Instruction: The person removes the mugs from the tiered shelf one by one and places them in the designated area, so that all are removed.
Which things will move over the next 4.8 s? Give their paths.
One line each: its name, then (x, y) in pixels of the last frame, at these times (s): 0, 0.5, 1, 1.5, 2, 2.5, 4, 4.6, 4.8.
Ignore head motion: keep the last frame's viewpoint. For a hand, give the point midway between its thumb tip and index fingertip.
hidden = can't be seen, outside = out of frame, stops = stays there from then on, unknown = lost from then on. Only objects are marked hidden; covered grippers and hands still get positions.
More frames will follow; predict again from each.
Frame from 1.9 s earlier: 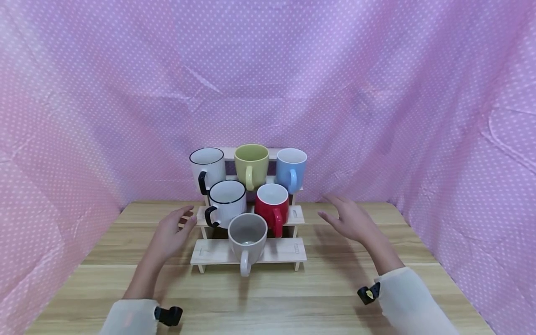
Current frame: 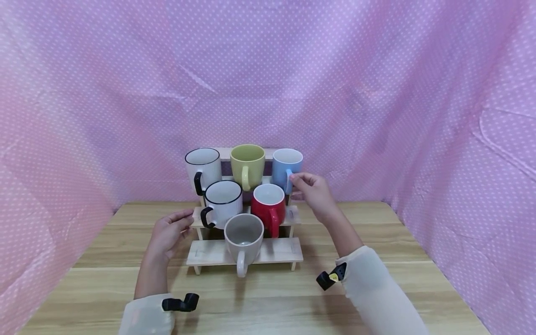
light blue mug: (287, 168) (287, 169) (290, 171) (297, 174) (323, 175) (353, 180) (366, 200) stops
right hand: (287, 179) (288, 181) (297, 180) (310, 183) (336, 184) (362, 191) (373, 211) stops

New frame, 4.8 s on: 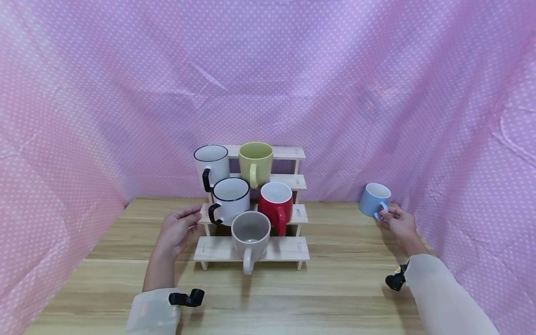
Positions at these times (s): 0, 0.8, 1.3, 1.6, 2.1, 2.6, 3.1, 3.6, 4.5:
right hand: (382, 213) (394, 188) (375, 175) (358, 171) (330, 170) (304, 170) (277, 175) (253, 180) (246, 183)

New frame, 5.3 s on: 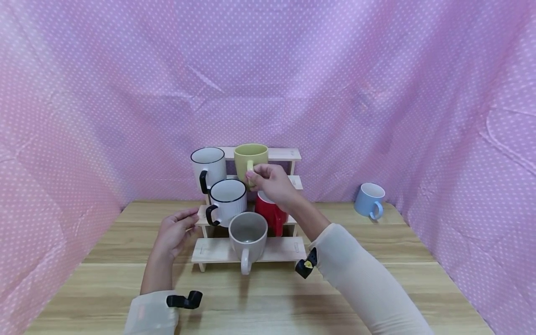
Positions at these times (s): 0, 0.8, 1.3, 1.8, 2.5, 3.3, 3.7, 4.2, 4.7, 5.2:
yellow-green mug: (251, 163) (252, 159) (266, 146) (296, 141) (337, 147) (349, 176) (347, 190) (345, 199) (347, 196) (347, 195)
right hand: (244, 175) (251, 169) (266, 158) (297, 151) (338, 158) (350, 184) (349, 197) (348, 205) stops

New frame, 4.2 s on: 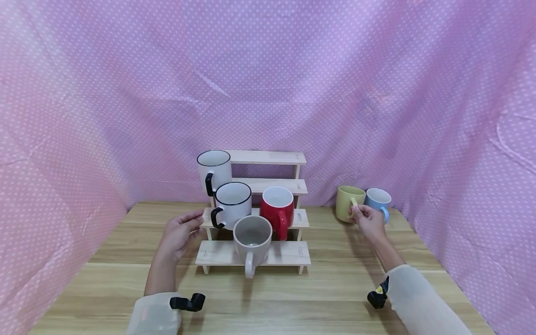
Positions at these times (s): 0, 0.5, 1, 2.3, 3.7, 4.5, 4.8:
right hand: (353, 209) (357, 210) (356, 211) (358, 213) (298, 173) (248, 178) (230, 180)

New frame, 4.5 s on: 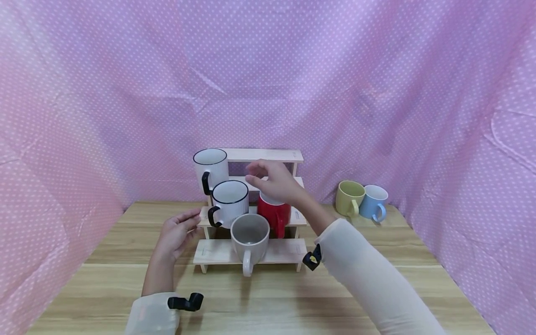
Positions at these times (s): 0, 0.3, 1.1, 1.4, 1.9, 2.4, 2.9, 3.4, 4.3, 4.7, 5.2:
white mug with black rim and handle: (211, 169) (211, 169) (210, 167) (211, 167) (211, 166) (210, 166) (210, 166) (203, 163) (217, 152) (239, 144) (271, 140)
right hand: (243, 175) (225, 177) (201, 182) (198, 186) (198, 185) (194, 181) (195, 174) (195, 174) (221, 163) (244, 156) (274, 153)

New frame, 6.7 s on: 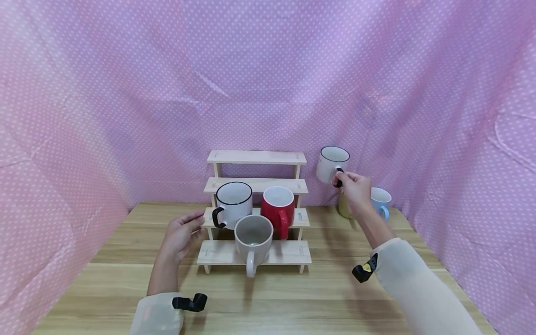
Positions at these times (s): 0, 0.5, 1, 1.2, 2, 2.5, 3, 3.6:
white mug with black rim and handle: (332, 165) (328, 182) (325, 197) (325, 200) stops
right hand: (334, 175) (330, 192) (328, 206) (327, 210) (329, 213) (330, 214) (330, 214) (338, 208)

